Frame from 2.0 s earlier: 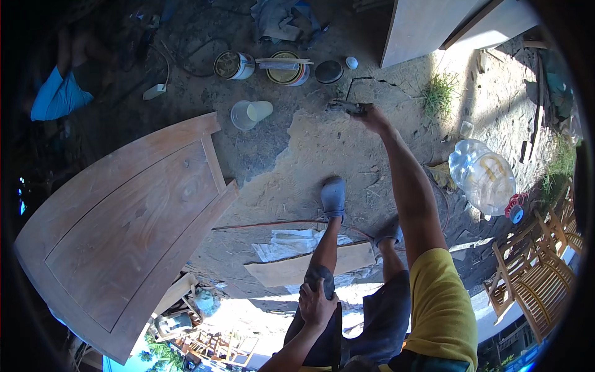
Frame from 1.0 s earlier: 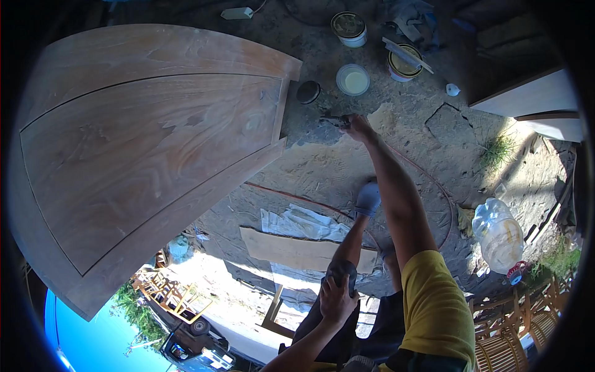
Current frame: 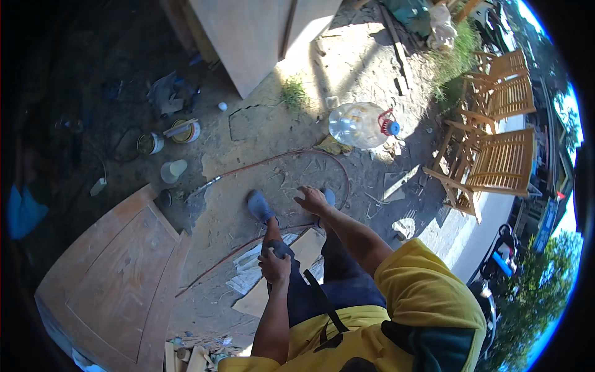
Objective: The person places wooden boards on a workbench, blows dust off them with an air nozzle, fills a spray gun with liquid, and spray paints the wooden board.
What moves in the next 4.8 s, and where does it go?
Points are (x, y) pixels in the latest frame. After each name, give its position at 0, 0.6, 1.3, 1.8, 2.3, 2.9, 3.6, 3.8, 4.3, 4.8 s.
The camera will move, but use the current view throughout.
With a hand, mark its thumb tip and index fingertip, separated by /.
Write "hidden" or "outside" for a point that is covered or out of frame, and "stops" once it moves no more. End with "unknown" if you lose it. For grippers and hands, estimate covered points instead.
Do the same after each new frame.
varnished notched wooden board: hidden (413, 293) (413, 293) (406, 290) (423, 292) (472, 266) (482, 223) (479, 218) stops
left hand: (287, 256)/(270, 249) (256, 228)/(249, 232) (425, 262)/(418, 254) (422, 257)/(409, 256) (438, 263)/(428, 265) (488, 237)/(481, 238) (492, 193)/(486, 192) (488, 191)/(482, 189) (484, 189)/(477, 187) (486, 190)/(479, 185)
right hand: (295, 198)/(298, 188) (357, 318)/(351, 320) (394, 310)/(386, 309) (390, 309)/(386, 303) (403, 316)/(395, 310) (449, 300)/(439, 294) (467, 251)/(460, 245) (463, 247)/(458, 241) stops

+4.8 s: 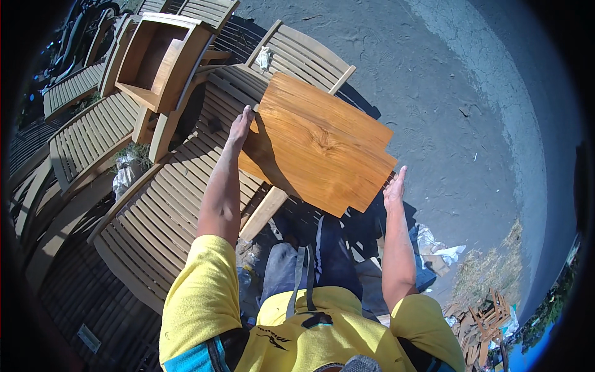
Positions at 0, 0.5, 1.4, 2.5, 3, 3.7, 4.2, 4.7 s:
varnished notched wooden board: (318, 143) (294, 164) stops
left hand: (249, 106)/(250, 117) (255, 226)/(250, 223) (284, 323)/(288, 321) (320, 336)/(323, 332) (306, 331)/(308, 328) (296, 338)/(299, 334) (317, 326)/(322, 322) (327, 325)/(331, 322)
right hand: (406, 166)/(388, 168) (394, 200)/(391, 209) (277, 267)/(282, 263) (248, 279)/(249, 277) (242, 294)/(239, 290) (233, 317)/(232, 312) (242, 308)/(239, 303) (254, 314)/(253, 308)

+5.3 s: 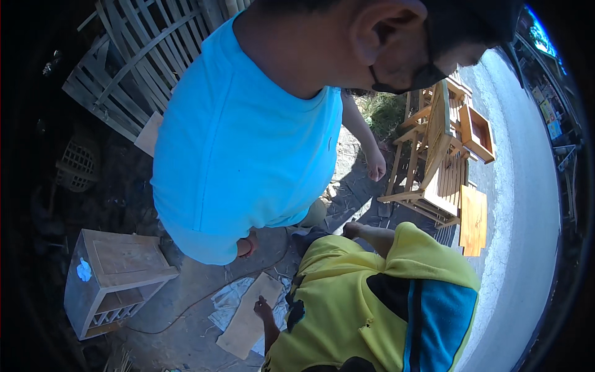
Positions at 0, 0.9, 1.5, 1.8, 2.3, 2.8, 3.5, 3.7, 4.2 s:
long unvarnished wooden board: (149, 136) (149, 136) (149, 136) (149, 136) (149, 136) (132, 117) (149, 111) (147, 117) (299, 136)
left hand: (260, 294)/(263, 299) (226, 273)/(223, 267) (236, 283)/(235, 281) (213, 275)/(213, 275) (167, 194)/(164, 193) (148, 156)/(145, 158) (159, 118)/(163, 118) (145, 97)/(151, 96) (193, 36)/(214, 27)
right hand: (341, 241)/(344, 236) (324, 277)/(329, 279) (307, 252)/(315, 251) (281, 214)/(287, 212) (290, 216)/(296, 218) (269, 230)/(275, 235) (254, 256)/(260, 262) (266, 268)/(269, 273) (302, 273)/(293, 267)

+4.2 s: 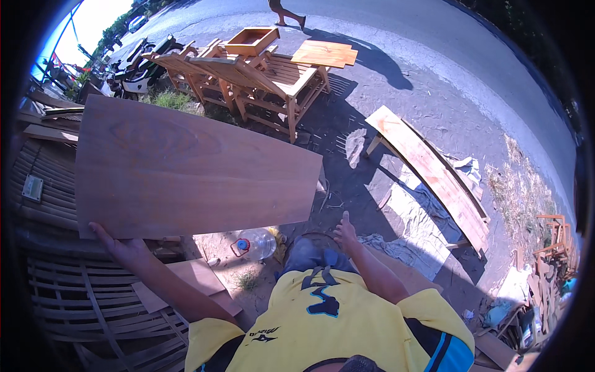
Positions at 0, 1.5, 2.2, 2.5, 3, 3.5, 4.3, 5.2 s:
long unvarnished wooden board: (195, 174) (428, 171) (438, 210) stops
red air hose: (311, 232) (311, 232) (311, 232) (311, 232) (311, 232) (311, 232) (348, 294) (356, 342)
left hand: (91, 226)/(93, 217) (371, 137)/(372, 142) (378, 152)/(370, 152) (357, 194)/(355, 193) (330, 283)/(329, 280) (301, 331)/(307, 331) (290, 323)/(294, 323) (326, 345)/(321, 342)
right hand: (340, 213)/(335, 223) (452, 220)/(444, 220) (326, 277)/(317, 280) (293, 280)/(286, 280) (301, 332)/(293, 338) (309, 342)/(305, 344) (304, 351)/(302, 352) (300, 347)/(297, 351)

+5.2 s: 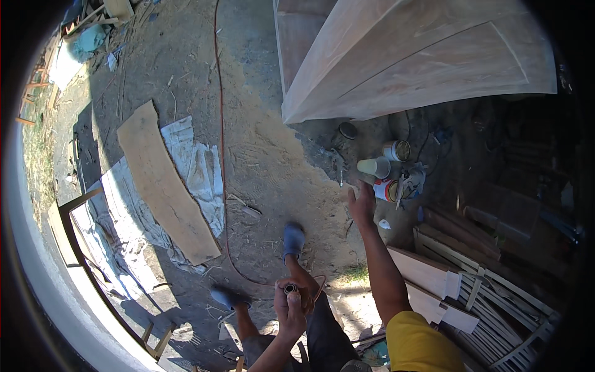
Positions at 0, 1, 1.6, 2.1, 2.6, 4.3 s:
red air hose: (226, 232) (245, 257) (238, 224) (227, 222) (244, 218) hidden
metal air blow nozzle: hidden hidden (405, 205) (398, 200) (462, 264) hidden
left hand: (290, 293)/(300, 286) (191, 347)/(187, 338) (225, 297)/(223, 290) (244, 287)/(241, 281) (279, 302)/(271, 287) outside
right hand: (350, 189)/(360, 179) (359, 255)/(359, 258) (382, 227)/(390, 225) (387, 204)/(390, 201) (442, 261)/(445, 258) unknown

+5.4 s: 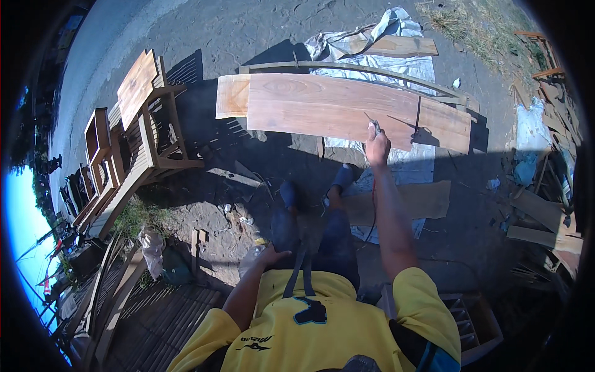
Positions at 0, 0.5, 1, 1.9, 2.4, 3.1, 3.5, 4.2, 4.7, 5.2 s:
red air hose: (372, 228) hidden hidden (366, 138) (382, 168) (418, 149) (399, 139) (334, 129) (380, 152) (389, 203)
metal air blow nozzle: (376, 126) (327, 116) (273, 80) (295, 102) (405, 114) (402, 170) (359, 145) (246, 104) (344, 88) (415, 165)
left hand: (288, 250)/(272, 243) (291, 192)/(281, 176) (269, 85)/(257, 73) (274, 90)/(266, 78) (375, 105)/(375, 84) (381, 154)/(392, 137) (297, 113)/(293, 96) (259, 127)/(247, 116) (321, 84)/(313, 68) (387, 152)/(404, 143)
right hand: (370, 122)/(372, 132) (333, 115)/(337, 120) (274, 89)/(285, 93) (298, 108)/(306, 115) (401, 116)/(401, 127) (401, 173)/(397, 179) (358, 150)/(360, 157) (254, 109)/(269, 111) (345, 94)/(351, 101) (415, 161)/(413, 170)

